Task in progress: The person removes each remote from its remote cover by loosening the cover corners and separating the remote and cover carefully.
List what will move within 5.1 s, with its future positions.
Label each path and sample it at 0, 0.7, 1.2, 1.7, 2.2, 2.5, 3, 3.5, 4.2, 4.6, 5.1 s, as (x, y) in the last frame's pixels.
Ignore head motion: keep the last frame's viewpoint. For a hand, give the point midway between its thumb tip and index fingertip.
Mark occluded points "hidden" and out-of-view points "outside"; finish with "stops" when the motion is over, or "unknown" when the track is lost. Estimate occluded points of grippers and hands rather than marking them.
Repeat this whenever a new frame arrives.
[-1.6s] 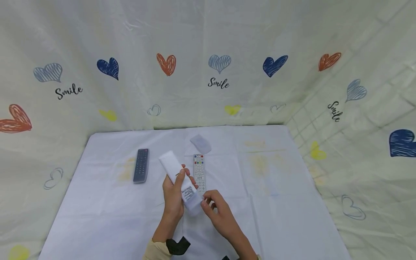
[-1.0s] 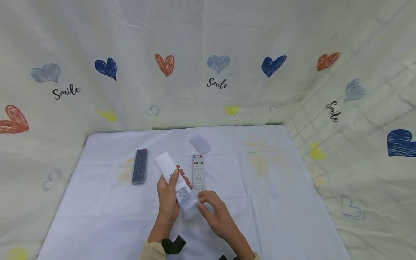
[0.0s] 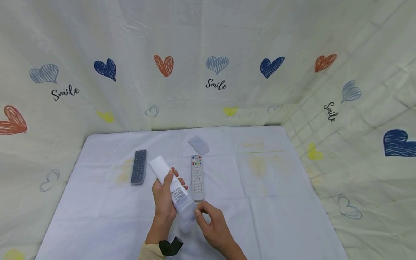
left hand: (178, 170) (183, 170) (175, 168) (176, 169) (176, 170) (177, 172) (180, 174) (172, 174) stops
right hand: (199, 213) (203, 212) (193, 206) (191, 208) (191, 211) (193, 215) (197, 217) stops

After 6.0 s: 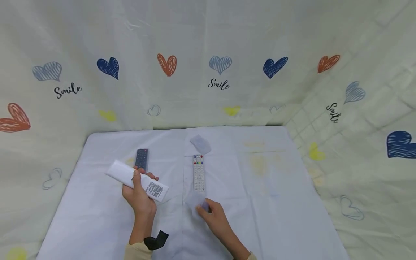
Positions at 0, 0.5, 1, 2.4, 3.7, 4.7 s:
white remote control: (137, 181) (137, 187) (135, 196) (146, 198) (158, 181) (175, 187)
translucent remote cover: (197, 202) (181, 175) (172, 152) (172, 147) (175, 145) (175, 145)
left hand: (141, 168) (141, 175) (139, 182) (151, 183) (164, 172) (183, 187)
right hand: (200, 204) (187, 181) (181, 158) (181, 148) (183, 170) (185, 183)

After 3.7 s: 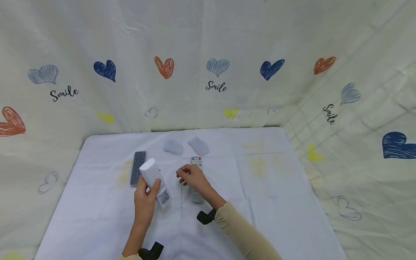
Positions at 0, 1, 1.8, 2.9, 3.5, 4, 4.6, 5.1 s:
white remote control: (156, 184) (174, 189) (177, 184) (170, 178) stops
left hand: (162, 175) (182, 189) (173, 188) (168, 182) (166, 180) (152, 172) (144, 174) (139, 171)
right hand: (181, 173) (183, 185) (185, 176) (178, 170) (178, 172) (179, 183) (181, 191) (178, 194)

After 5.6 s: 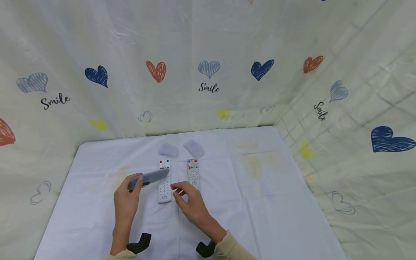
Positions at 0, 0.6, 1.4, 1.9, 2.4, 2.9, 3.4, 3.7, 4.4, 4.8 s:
black remote control: (149, 178) (170, 189) (188, 197) (194, 206) (194, 207) (195, 208) stops
translucent remote cover: (150, 178) (172, 189) (188, 200) (194, 209) (194, 210) (195, 211) stops
left hand: (146, 176) (173, 178) (186, 182) (197, 190) (199, 192) stops
right hand: (176, 192) (178, 188) (195, 189) (202, 190) (204, 192) stops

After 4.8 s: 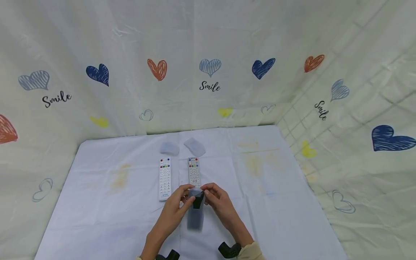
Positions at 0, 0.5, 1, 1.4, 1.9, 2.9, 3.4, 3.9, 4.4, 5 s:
black remote control: (196, 209) (199, 206) (202, 205) (204, 206) (201, 207) (214, 196) (216, 197) stops
translucent remote cover: (196, 212) (199, 209) (201, 209) (204, 210) (201, 212) (214, 201) (216, 202) stops
left hand: (201, 193) (201, 191) (201, 192) (200, 192) (195, 191) (211, 187) (216, 187) (218, 189) (217, 194) (217, 196)
right hand: (208, 191) (207, 195) (207, 195) (207, 196) (204, 196) (221, 196) (228, 192) (230, 193) (230, 197) (230, 198)

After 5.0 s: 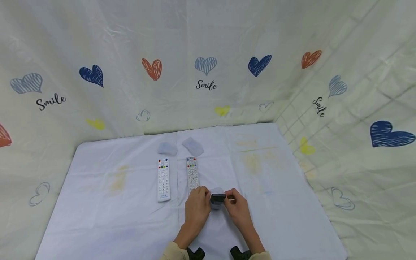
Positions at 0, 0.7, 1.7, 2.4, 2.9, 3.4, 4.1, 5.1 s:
black remote control: (218, 199) (217, 200) (218, 197) (199, 185) (193, 182) (192, 180) (186, 180) (180, 180)
translucent remote cover: (217, 204) (217, 205) (216, 204) (207, 198) (203, 193) (202, 191) (198, 194) (197, 198)
left hand: (215, 195) (214, 200) (219, 193) (202, 178) (192, 173) (194, 173) (189, 172) (182, 172)
right hand: (228, 197) (231, 204) (229, 202) (223, 199) (213, 202) (208, 202) (206, 208) (208, 215)

